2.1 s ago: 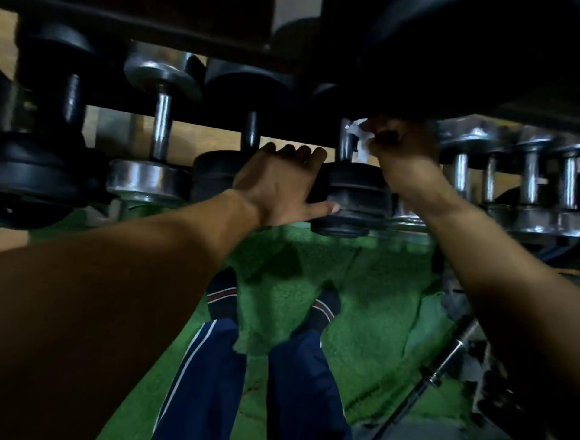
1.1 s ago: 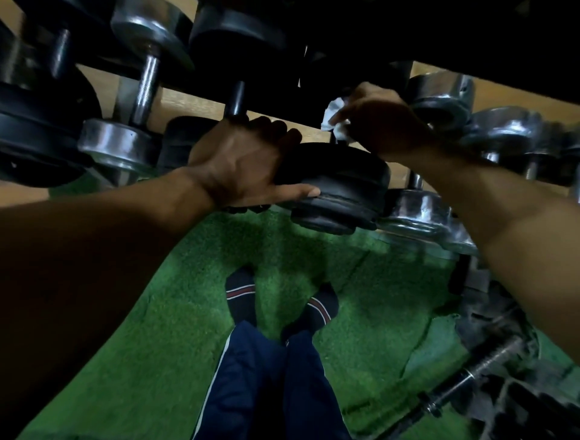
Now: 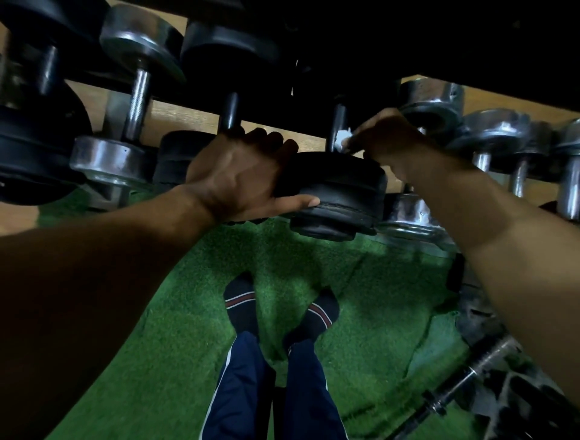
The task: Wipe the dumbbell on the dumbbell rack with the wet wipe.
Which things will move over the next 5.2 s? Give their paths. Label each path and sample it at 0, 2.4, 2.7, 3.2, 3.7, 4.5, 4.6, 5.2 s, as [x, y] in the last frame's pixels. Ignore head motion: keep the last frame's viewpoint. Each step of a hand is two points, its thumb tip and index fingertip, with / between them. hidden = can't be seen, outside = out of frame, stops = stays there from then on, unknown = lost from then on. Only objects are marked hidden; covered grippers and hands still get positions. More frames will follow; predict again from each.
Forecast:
white wet wipe: [343, 140] [329, 143] [350, 149] [352, 121] [351, 139] [432, 171] [431, 182] [420, 141]
left hand: [314, 195]/[282, 154] [314, 196]/[280, 152] [316, 197]/[282, 151] [314, 200]/[285, 148] [314, 197]/[281, 154] [431, 223]/[381, 175] [433, 220]/[380, 177] [435, 212]/[378, 181]
right hand: [348, 144]/[358, 152] [334, 145]/[334, 150] [351, 155]/[344, 158] [346, 126]/[349, 118] [358, 148]/[357, 144] [440, 179]/[432, 167] [437, 180]/[425, 172] [423, 141]/[412, 137]

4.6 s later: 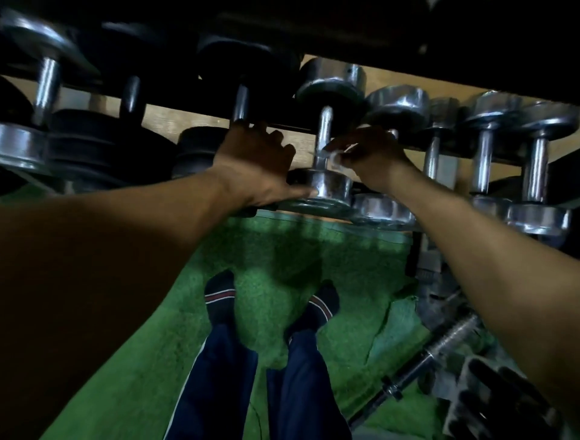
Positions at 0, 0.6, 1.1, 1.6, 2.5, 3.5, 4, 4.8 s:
white wet wipe: [333, 158] [324, 119] [326, 116] [329, 125] [326, 153] [322, 124] [315, 157] [387, 165]
left hand: [317, 191]/[279, 153] [320, 183]/[277, 157] [323, 179]/[277, 157] [319, 179]/[278, 156] [319, 178]/[277, 156] [318, 176]/[276, 156] [316, 175]/[275, 161] [313, 178]/[290, 148]
right hand: [337, 155]/[326, 148] [325, 118]/[318, 115] [332, 113]/[328, 111] [327, 119]/[341, 125] [317, 158]/[340, 162] [324, 123]/[321, 125] [317, 160]/[308, 166] [382, 171]/[386, 155]

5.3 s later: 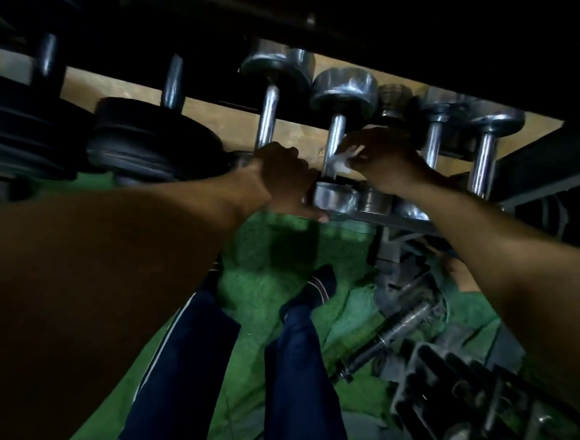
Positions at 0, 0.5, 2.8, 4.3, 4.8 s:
white wet wipe: [343, 161] [334, 133] [342, 159] [326, 151] [348, 174]
left hand: [327, 221]/[315, 176] [332, 218]/[326, 175] [332, 220]/[332, 174] unknown
right hand: [348, 160]/[341, 157] [337, 132]/[330, 130] [336, 169]/[339, 164] [339, 154]/[333, 158] [350, 166]/[350, 167]

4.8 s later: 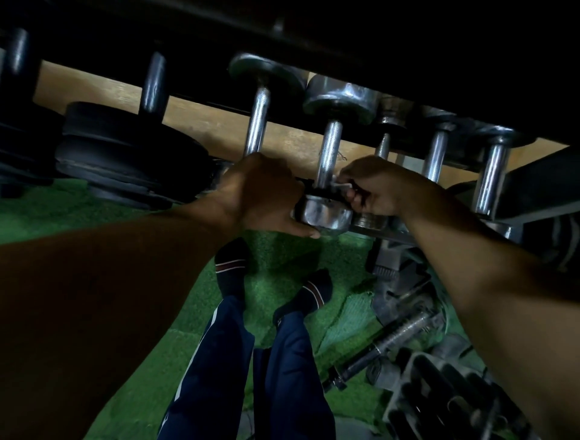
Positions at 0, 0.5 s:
white wet wipe: [341, 185] [349, 141]
right hand: [344, 177]/[343, 179] [350, 148]/[350, 145]

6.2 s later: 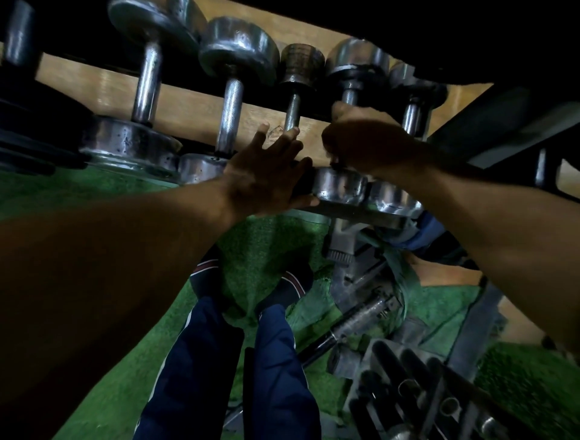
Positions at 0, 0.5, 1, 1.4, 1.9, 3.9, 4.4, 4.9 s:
white wet wipe: hidden [345, 118] [350, 128] [351, 151] hidden hidden hidden [338, 134]

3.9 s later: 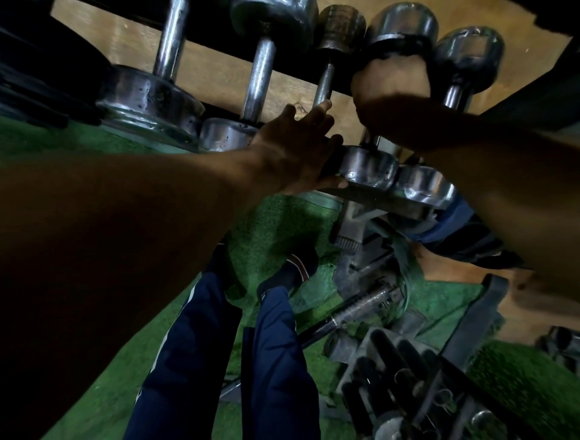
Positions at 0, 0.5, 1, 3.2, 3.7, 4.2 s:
white wet wipe: hidden hidden [374, 112] [412, 159] [433, 132] [456, 101]

